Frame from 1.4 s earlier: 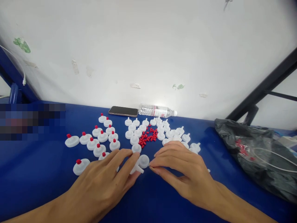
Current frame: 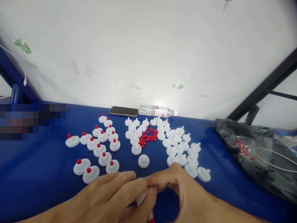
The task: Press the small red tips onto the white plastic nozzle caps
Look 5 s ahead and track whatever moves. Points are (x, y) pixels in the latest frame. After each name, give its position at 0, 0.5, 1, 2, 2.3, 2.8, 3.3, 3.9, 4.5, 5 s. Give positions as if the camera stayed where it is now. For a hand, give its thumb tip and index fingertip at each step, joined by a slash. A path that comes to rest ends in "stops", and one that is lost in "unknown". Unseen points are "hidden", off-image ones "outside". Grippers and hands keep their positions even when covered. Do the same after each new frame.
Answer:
white nozzle cap: (142, 198) (139, 187) (136, 177) (126, 165) stops
white nozzle cap: (144, 161) (144, 161) (144, 161) (143, 169) (141, 174) (141, 173) (139, 168) (146, 177) (151, 192) (143, 183)
small red tip: (152, 221) (151, 218) (139, 173) hidden hidden hidden hidden hidden hidden hidden
small red tip: hidden hidden hidden hidden hidden (153, 154) (149, 168) (154, 196) (155, 211) (147, 179)
left hand: (138, 201)/(151, 199) (135, 203)/(151, 198) (137, 174)/(147, 166) (140, 172)/(141, 163) (143, 177)/(143, 166) (140, 173)/(146, 169) (137, 170)/(143, 161) (128, 179)/(146, 175) (131, 193)/(153, 187) (142, 183)/(151, 171)
right hand: outside/(134, 215) outside/(135, 218) (157, 158)/(145, 153) (158, 161)/(141, 153) (155, 158)/(146, 155) (155, 157)/(147, 155) (149, 173)/(146, 168) (153, 213)/(140, 162) outside/(136, 206) (162, 154)/(147, 149)

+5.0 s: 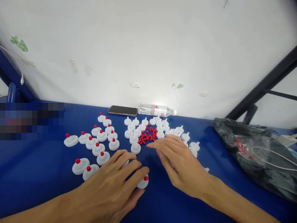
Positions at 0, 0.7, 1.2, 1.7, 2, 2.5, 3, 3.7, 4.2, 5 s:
white nozzle cap: (135, 149) (135, 148) (142, 164) (140, 169) (139, 169) (140, 170) (141, 170) (146, 176) (150, 184) (144, 172)
small red tip: hidden hidden hidden hidden (165, 156) (161, 158) (156, 161) (155, 189) (155, 195) (148, 175)
left hand: (142, 182)/(150, 170) (127, 162)/(136, 155) (141, 176)/(150, 166) (135, 177)/(148, 171) (130, 176)/(147, 170) (132, 175)/(149, 170) (126, 173)/(151, 171) (135, 187)/(146, 190) (126, 196)/(141, 200) (134, 173)/(152, 161)
right hand: (162, 153)/(147, 148) (149, 170)/(137, 149) (159, 161)/(140, 144) (157, 151)/(149, 148) (162, 155)/(160, 153) (167, 151)/(155, 152) (151, 165)/(154, 160) (152, 211)/(136, 167) (147, 216)/(150, 201) (145, 201)/(138, 157)

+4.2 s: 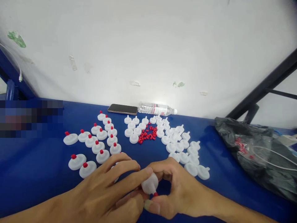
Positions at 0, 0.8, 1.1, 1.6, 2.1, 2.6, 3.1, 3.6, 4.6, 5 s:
white nozzle cap: (150, 183) (144, 171) (136, 167) hidden hidden hidden hidden hidden hidden hidden
white nozzle cap: (134, 139) (134, 139) (134, 139) (134, 139) (135, 139) (130, 148) (132, 152) (135, 152) (141, 174) (143, 182)
small red tip: (155, 195) (149, 174) (139, 162) hidden hidden hidden hidden hidden hidden hidden
white cap with red tip: (77, 162) (77, 162) (77, 162) (71, 156) (68, 155) stops
white cap with red tip: (88, 169) (88, 169) (88, 169) (74, 159) (74, 162) stops
white cap with red tip: (84, 136) (84, 136) (84, 136) (79, 131) (75, 129) stops
left hand: (126, 195)/(141, 199) (134, 172)/(152, 160) (134, 167)/(138, 168) (119, 144)/(120, 148) (128, 143)/(139, 137) (130, 150)/(139, 138) (127, 153)/(141, 141) (134, 156)/(141, 149) (132, 173)/(147, 164) (136, 186)/(155, 184)
right hand: (147, 216)/(150, 201) (145, 201)/(138, 155) (152, 164)/(143, 152) (152, 169)/(139, 162) (152, 165)/(141, 161) (147, 165)/(143, 159) (154, 159)/(141, 156) (152, 158)/(150, 161) (144, 175)/(144, 148) (141, 203)/(132, 167)

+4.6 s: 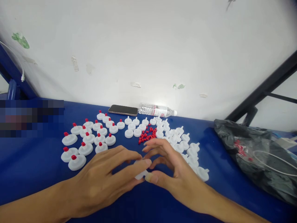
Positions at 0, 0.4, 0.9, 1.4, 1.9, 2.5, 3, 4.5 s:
white nozzle cap: (142, 175) (144, 182) (142, 175) (129, 158) hidden hidden (115, 147) (115, 147)
white nozzle cap: (129, 133) (129, 133) (129, 133) (129, 133) (129, 133) (133, 152) (137, 164) (140, 172)
left hand: (133, 174)/(147, 165) (136, 186)/(155, 185) (137, 180)/(156, 176) (131, 159)/(133, 159) (122, 146)/(132, 137) (133, 156)/(143, 140) (133, 166)/(144, 160) (132, 186)/(157, 177)
right hand: (144, 176)/(144, 149) (141, 203)/(133, 167) (138, 195)/(131, 171) (161, 146)/(154, 138) (159, 147)/(154, 141) (160, 149)/(157, 152) (153, 155)/(150, 155) (143, 200)/(135, 159)

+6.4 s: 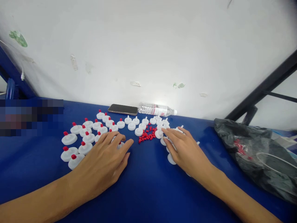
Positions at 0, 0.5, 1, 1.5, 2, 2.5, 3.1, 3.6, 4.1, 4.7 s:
white nozzle cap: (159, 134) (133, 156) (133, 156) (134, 158) (134, 160) (136, 166) (135, 174) (146, 201) hidden hidden
small red tip: hidden hidden hidden hidden hidden (147, 160) (150, 181) hidden hidden hidden
left hand: (127, 150)/(132, 144) (135, 157)/(141, 143) (134, 157)/(136, 154) (135, 158)/(137, 157) (137, 160)/(138, 157) (141, 168)/(141, 162) (133, 179)/(142, 180) unknown
right hand: (167, 138)/(161, 130) (151, 165)/(139, 147) (156, 155)/(147, 141) (158, 151)/(148, 150) (158, 152)/(149, 153) (148, 158)/(144, 161) (148, 188)/(144, 164) outside/(134, 210) (143, 215)/(137, 176) (168, 139)/(165, 141)

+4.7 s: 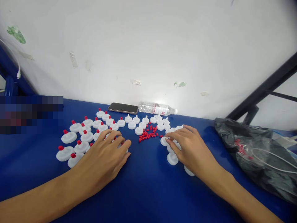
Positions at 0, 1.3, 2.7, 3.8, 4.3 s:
white nozzle cap: (164, 141) (139, 166) (141, 176) (143, 180) (144, 178)
small red tip: hidden hidden (152, 184) (152, 195) (151, 195)
left hand: (128, 149)/(126, 150) (139, 167)/(143, 165) (136, 180)/(147, 183) (135, 184)/(157, 181) (137, 183)/(155, 180)
right hand: (169, 139)/(166, 140) (163, 144)/(159, 144) (151, 204)/(138, 156) outside/(135, 184) outside/(134, 186)

